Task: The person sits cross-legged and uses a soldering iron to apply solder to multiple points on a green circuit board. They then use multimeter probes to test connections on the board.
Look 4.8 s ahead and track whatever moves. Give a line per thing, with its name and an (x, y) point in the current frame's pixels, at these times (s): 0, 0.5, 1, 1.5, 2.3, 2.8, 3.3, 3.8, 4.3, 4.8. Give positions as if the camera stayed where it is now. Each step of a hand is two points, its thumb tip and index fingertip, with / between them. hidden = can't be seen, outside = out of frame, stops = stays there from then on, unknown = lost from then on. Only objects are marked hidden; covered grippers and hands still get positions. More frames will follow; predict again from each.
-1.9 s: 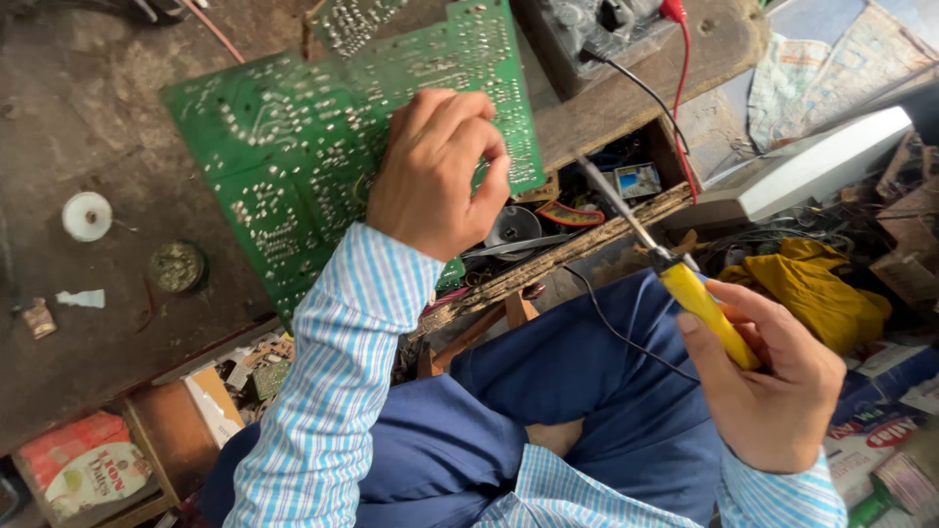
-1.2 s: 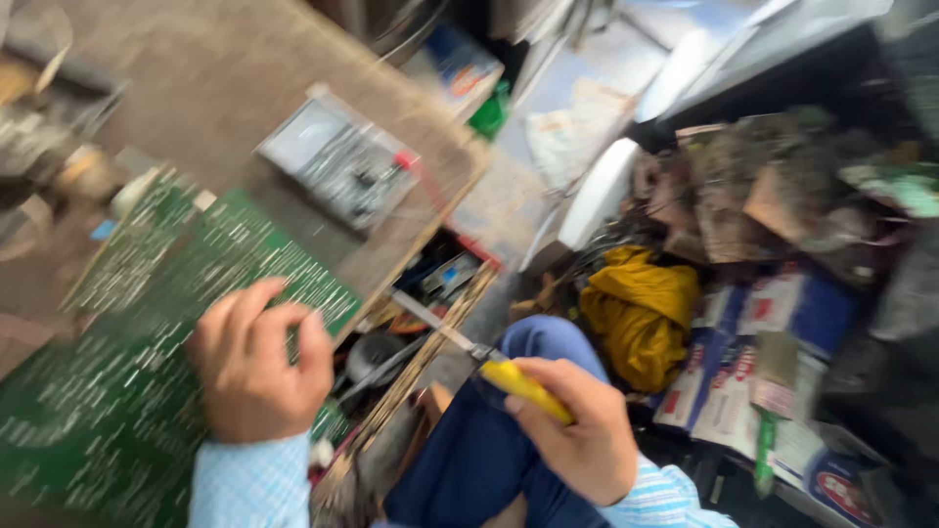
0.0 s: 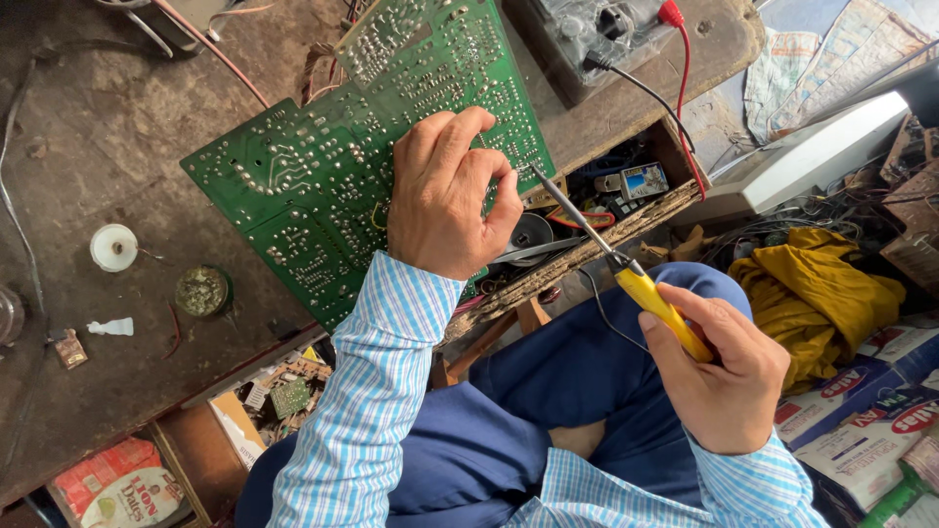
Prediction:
yellow-handled soldering iron: (628, 277) (631, 278) (660, 274) (648, 273) (631, 260) (633, 255) (632, 249) (635, 251) (657, 242) (642, 245)
short piece of solder wire: (521, 167) (522, 169) (529, 164) (536, 159) (521, 149) (523, 142) (520, 133) (523, 134) stops
left hand: (507, 177)/(496, 172) (507, 176)/(496, 174) (513, 169)/(500, 161) (518, 164)/(506, 161) (507, 154)/(495, 153) (509, 143)/(497, 139) (507, 137)/(496, 132) (508, 136)/(496, 131) (507, 132)/(498, 127) (516, 137)/(506, 130)
right hand: (649, 319)/(669, 286) (652, 319)/(671, 286) (680, 315)/(701, 285) (668, 315)/(687, 280) (651, 297)/(668, 263) (653, 293)/(670, 259) (654, 287)/(671, 254) (655, 288)/(671, 253) (677, 278)/(697, 246) (664, 282)/(680, 249)

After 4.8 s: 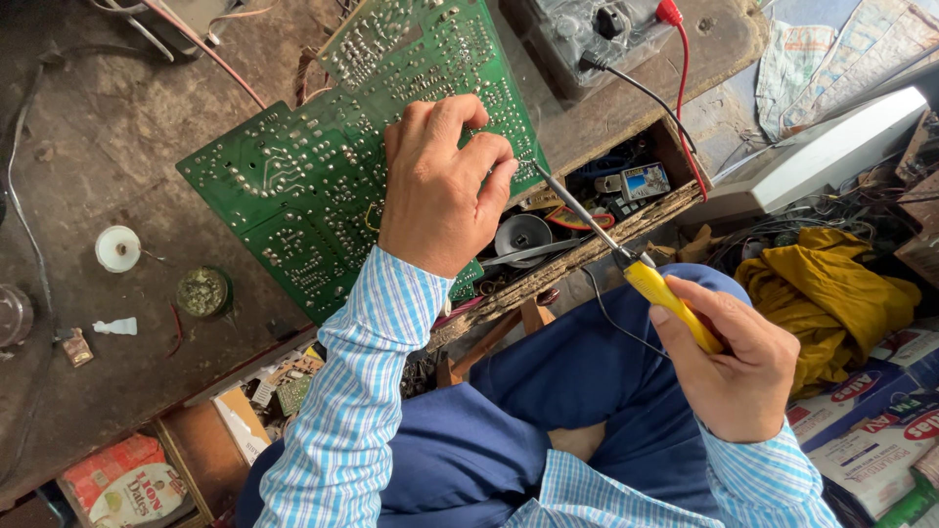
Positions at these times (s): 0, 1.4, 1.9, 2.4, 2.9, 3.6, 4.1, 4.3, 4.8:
yellow-handled soldering iron: (638, 273) (637, 268) (662, 267) (639, 272) (637, 272) (873, 325) (789, 422) (694, 407) hidden
short piece of solder wire: (524, 160) (524, 157) (525, 158) (526, 159) (524, 157) (449, 374) hidden hidden hidden
left hand: (511, 165)/(501, 160) (509, 157)/(499, 154) (513, 158)/(501, 155) (515, 163)/(505, 157) (511, 160)/(500, 157) (433, 380)/(422, 379) (196, 442)/(175, 452) (215, 447)/(171, 464) (460, 395)/(445, 385)
right hand: (660, 311)/(677, 279) (659, 306)/(675, 274) (681, 307)/(701, 274) (660, 310)/(677, 277) (659, 310)/(676, 278) (828, 414)/(883, 373) (806, 505)/(811, 435) (695, 463)/(689, 409) (566, 270)/(567, 258)

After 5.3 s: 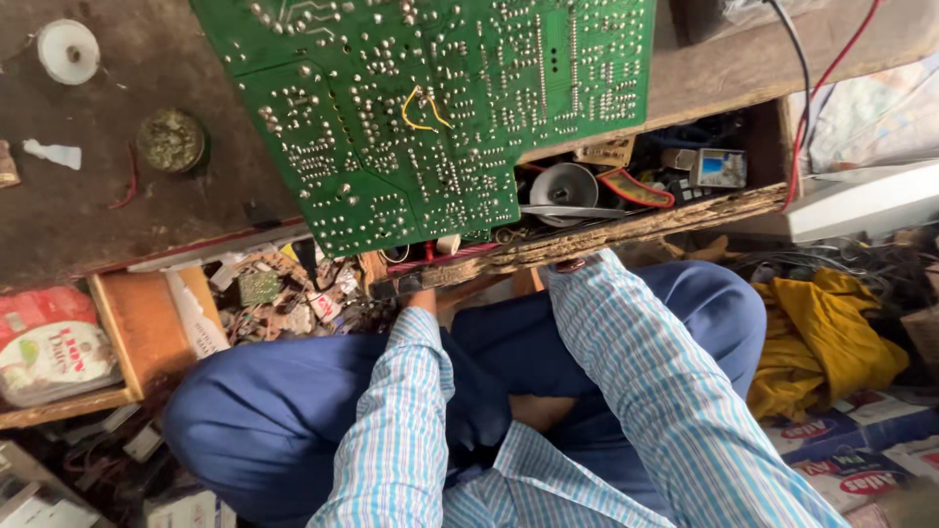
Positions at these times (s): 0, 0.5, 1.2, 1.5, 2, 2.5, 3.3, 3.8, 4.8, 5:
black power cord with plug: hidden (400, 371) outside outside (136, 527) (261, 472) outside (173, 326) (195, 300) (179, 329)
left hand: (394, 251)/(396, 263) (371, 353)/(405, 350) outside outside outside (227, 493)/(241, 473) outside/(77, 520) (184, 331)/(169, 333) (203, 309)/(220, 293) (187, 334)/(198, 328)
right hand: (546, 201)/(556, 205) (413, 342)/(429, 338) outside outside (788, 428)/(788, 401) outside outside (631, 337)/(633, 326) stops

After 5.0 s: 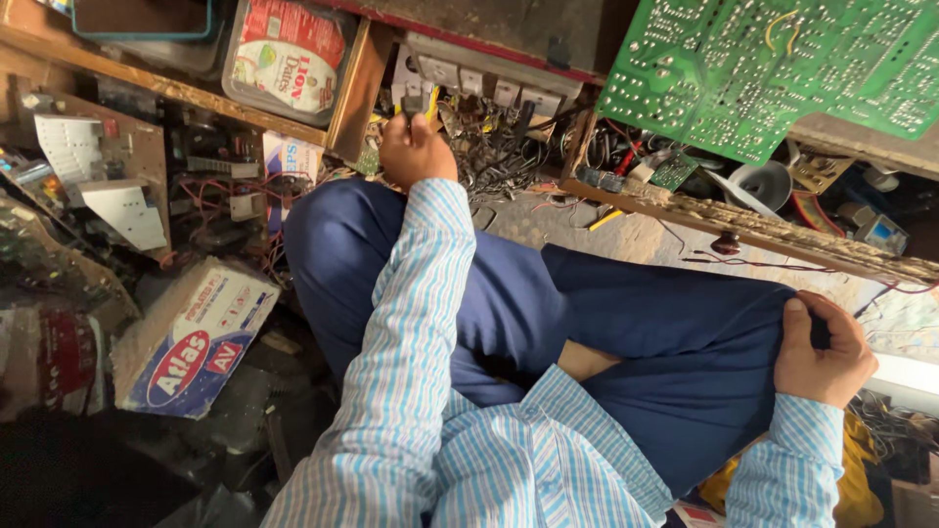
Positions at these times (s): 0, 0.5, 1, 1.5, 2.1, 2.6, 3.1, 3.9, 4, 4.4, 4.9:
black power cord with plug: (412, 107) (437, 99) (436, 93) hidden hidden hidden hidden hidden hidden hidden hidden
black multimeter probe: hidden hidden hidden hidden hidden hidden hidden (771, 509) (733, 478) (577, 351) (624, 328)
red multimeter probe: hidden hidden hidden hidden hidden hidden hidden (816, 516) (836, 475) (611, 387) (662, 348)
left hand: (418, 114)/(422, 118) (437, 108)/(430, 103) (442, 105)/(408, 93) (416, 98)/(445, 90) (216, 200)/(260, 176) (225, 241)/(322, 187) (237, 241)/(334, 191) (475, 398)/(541, 390) outside/(637, 503) (673, 424)/(689, 388) (667, 345)/(670, 319)
right hand: (798, 309)/(801, 301) (801, 313)/(804, 306) (797, 316)/(799, 306) (781, 314)/(786, 310) (801, 325)/(815, 318) (906, 259)/outside outside/(920, 283) outside outside (759, 497)/(731, 480) (695, 476)/(686, 468)

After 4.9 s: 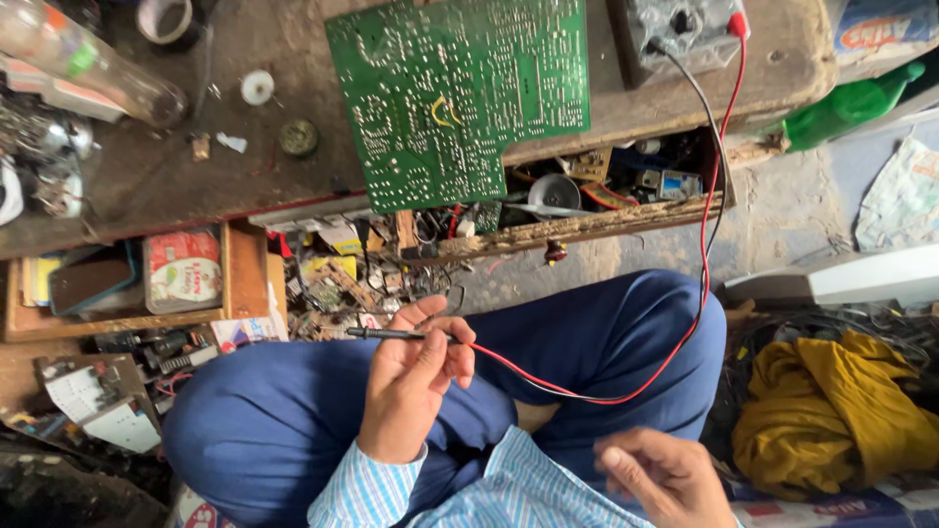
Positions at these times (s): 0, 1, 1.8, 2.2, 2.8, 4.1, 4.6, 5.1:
black multimeter probe: (387, 334) (238, 278) (304, 252) (292, 257) (292, 256) (293, 254) (341, 233) (353, 230)
red multimeter probe: (440, 337) (400, 301) (468, 254) (461, 239) (454, 243) (445, 248) (487, 225) (515, 212)
left hand: (435, 333)/(445, 307) (268, 270)/(286, 259) (332, 229)/(343, 230) (325, 234)/(335, 241) (326, 233)/(335, 242) (325, 231)/(334, 241) (372, 211)/(382, 218) (380, 209)/(391, 214)
right hand: (605, 454)/(601, 449) (394, 301)/(399, 282) (462, 253)/(466, 237) (452, 246)/(463, 231) (448, 240)/(450, 234) (437, 242)/(438, 239) (483, 220)/(487, 213) (506, 215)/(510, 200)

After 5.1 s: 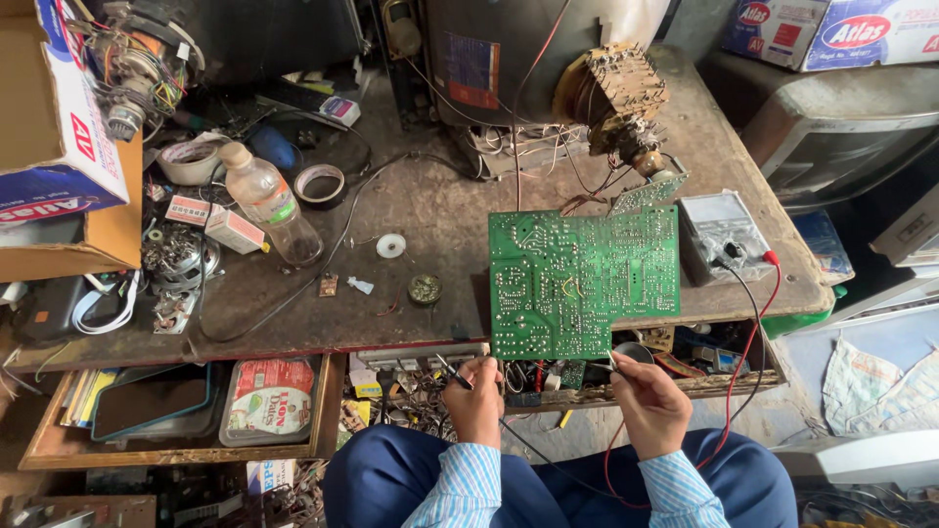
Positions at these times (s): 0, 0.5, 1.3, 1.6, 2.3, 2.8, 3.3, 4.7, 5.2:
black multimeter probe: (459, 378) (460, 380) (466, 407) (468, 409) (467, 410) (469, 411) (468, 414) (474, 401) (476, 401)
red multimeter probe: (624, 375) (624, 376) (644, 415) (640, 418) (620, 415) (630, 420) (639, 419) (639, 400) (649, 399)
left hand: (489, 361)/(496, 367) (489, 362)/(496, 368) (502, 387)/(507, 398) (503, 389)/(509, 397) (502, 390)/(508, 398) (502, 391)/(508, 401) (502, 392)/(508, 404) (504, 383)/(510, 388) (510, 380)/(513, 381)
right hand: (614, 377)/(620, 365) (619, 377)/(625, 364) (628, 404)/(636, 402) (623, 406)/(629, 402) (611, 404)/(617, 402) (614, 407)/(620, 402) (618, 407)/(624, 401) (620, 392)/(625, 383) (627, 391)/(630, 381)

